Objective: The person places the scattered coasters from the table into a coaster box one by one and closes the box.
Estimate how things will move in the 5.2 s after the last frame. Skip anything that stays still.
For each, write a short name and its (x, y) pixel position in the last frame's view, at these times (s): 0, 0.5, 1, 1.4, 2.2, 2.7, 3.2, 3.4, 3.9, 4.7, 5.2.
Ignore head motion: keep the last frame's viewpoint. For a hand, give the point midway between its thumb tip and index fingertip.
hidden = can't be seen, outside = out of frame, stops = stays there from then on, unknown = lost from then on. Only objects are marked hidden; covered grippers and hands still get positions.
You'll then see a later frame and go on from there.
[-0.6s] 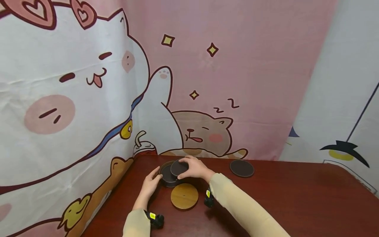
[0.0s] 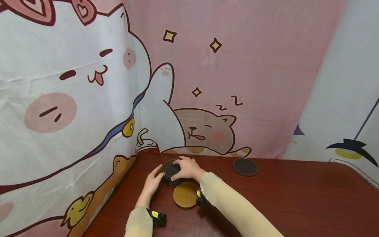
dark round coaster: (245, 167) (245, 167) (245, 167) (245, 167) (244, 167) (240, 153) (237, 150) (231, 152) (206, 159) (178, 168) (173, 170)
right hand: (176, 172) (176, 173) (210, 162) (238, 163) (244, 169) (242, 158) (238, 154) (233, 157) (208, 163) (180, 173) (174, 174)

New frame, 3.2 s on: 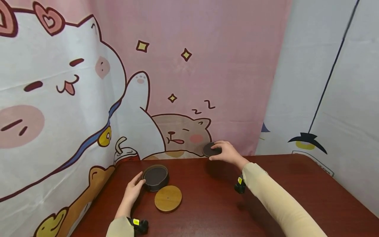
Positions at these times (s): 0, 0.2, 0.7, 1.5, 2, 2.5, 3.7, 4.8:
dark round coaster: (213, 150) (208, 153) (185, 161) (158, 173) (153, 175) stops
round wooden lid: (168, 198) (168, 198) (168, 198) (168, 198) (168, 198) (168, 198) (167, 198) (176, 189)
right hand: (215, 154) (210, 157) (187, 165) (161, 177) (155, 179) (156, 179) (168, 203) (179, 193)

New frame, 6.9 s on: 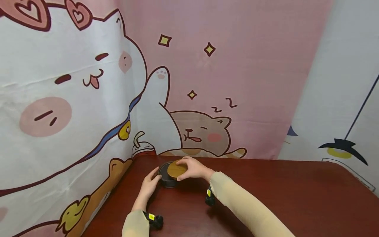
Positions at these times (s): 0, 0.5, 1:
round wooden lid: (178, 169) (172, 170) (170, 170)
right hand: (180, 172) (174, 172) (172, 172)

